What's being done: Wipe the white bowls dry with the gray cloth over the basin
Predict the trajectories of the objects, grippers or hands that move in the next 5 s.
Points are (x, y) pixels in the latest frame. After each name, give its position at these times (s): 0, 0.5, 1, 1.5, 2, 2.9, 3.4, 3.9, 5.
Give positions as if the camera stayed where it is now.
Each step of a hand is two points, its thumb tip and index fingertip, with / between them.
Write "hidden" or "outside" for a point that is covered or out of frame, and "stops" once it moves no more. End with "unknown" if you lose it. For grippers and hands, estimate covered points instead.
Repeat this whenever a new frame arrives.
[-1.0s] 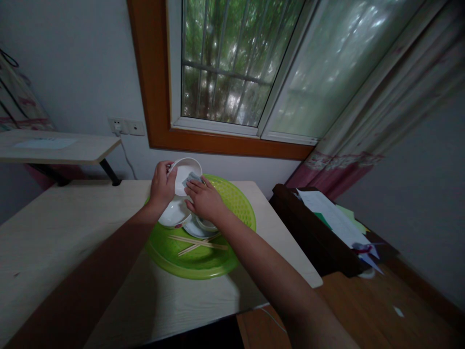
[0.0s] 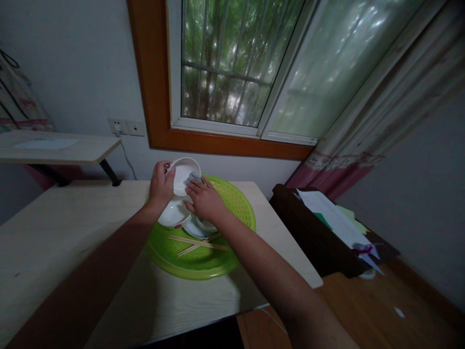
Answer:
gray cloth: (193, 180) (183, 186) (191, 183) (184, 188) (187, 188) (199, 178) (188, 186) (191, 183) (194, 178)
left hand: (172, 168)/(172, 166) (172, 169)/(172, 166) (174, 169)/(174, 167) (173, 169)/(173, 167) (174, 169)/(174, 168) (176, 173)/(175, 175) (170, 174)/(172, 167) (171, 174)/(171, 166) (171, 173)/(168, 164)
right hand: (185, 203)/(185, 190) (180, 210)/(175, 192) (187, 204)/(184, 193) (183, 207)/(178, 193) (191, 204)/(181, 194) (198, 191)/(195, 189) (189, 207)/(181, 193) (191, 202)/(182, 192) (192, 199)/(185, 189)

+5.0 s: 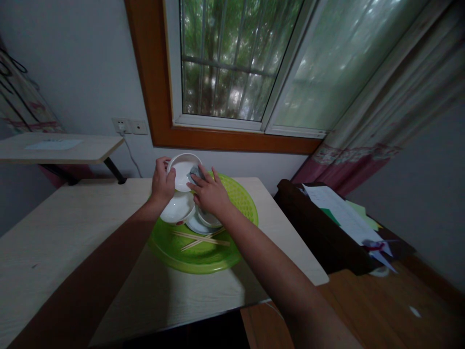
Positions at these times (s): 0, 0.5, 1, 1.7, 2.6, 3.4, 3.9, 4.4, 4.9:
gray cloth: (196, 174) (198, 173) (192, 181) (198, 177) (190, 183) (200, 170) (196, 180) (202, 175) (204, 171)
left hand: (173, 170)/(170, 162) (170, 169)/(167, 161) (172, 169)/(169, 162) (175, 170)/(172, 163) (173, 170)/(171, 162) (175, 170)/(174, 162) (171, 169)/(170, 160) (175, 168)/(176, 166) (180, 172)/(183, 169)
right hand: (194, 196)/(187, 185) (198, 195)/(190, 180) (193, 202)/(183, 186) (191, 198)/(190, 181) (194, 205)/(181, 188) (203, 194)/(195, 179) (195, 195)/(184, 184) (204, 187)/(198, 184) (206, 185)/(199, 180)

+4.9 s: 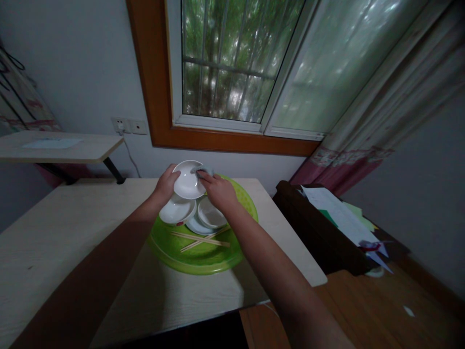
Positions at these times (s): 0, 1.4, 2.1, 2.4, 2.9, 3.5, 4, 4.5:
gray cloth: (204, 172) (198, 178) (199, 175) (199, 176) (188, 184) (199, 175) (189, 184) (190, 184)
left hand: (180, 172)/(183, 170) (176, 172)/(176, 162) (177, 172)/(177, 161) (177, 172)/(177, 161) (175, 171)/(175, 160) (178, 172)/(177, 161) (175, 170)/(174, 160) (174, 170)/(174, 161)
right hand: (206, 185)/(199, 181) (198, 198)/(187, 184) (201, 195)/(188, 184) (201, 195)/(189, 183) (196, 204)/(177, 188) (201, 195)/(190, 181) (196, 204)/(178, 190) (196, 202)/(179, 191)

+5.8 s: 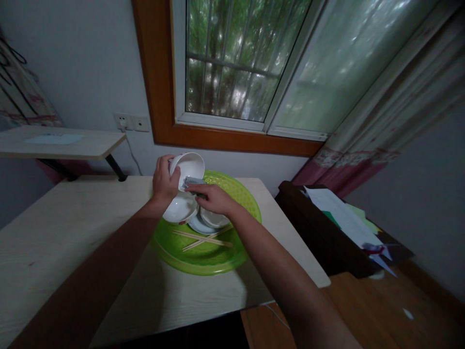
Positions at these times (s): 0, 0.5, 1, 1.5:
gray cloth: (193, 183) (193, 183) (193, 182) (201, 171)
right hand: (199, 199)/(185, 190) (199, 200)/(184, 191) (196, 201)/(187, 181) (205, 193)/(196, 175)

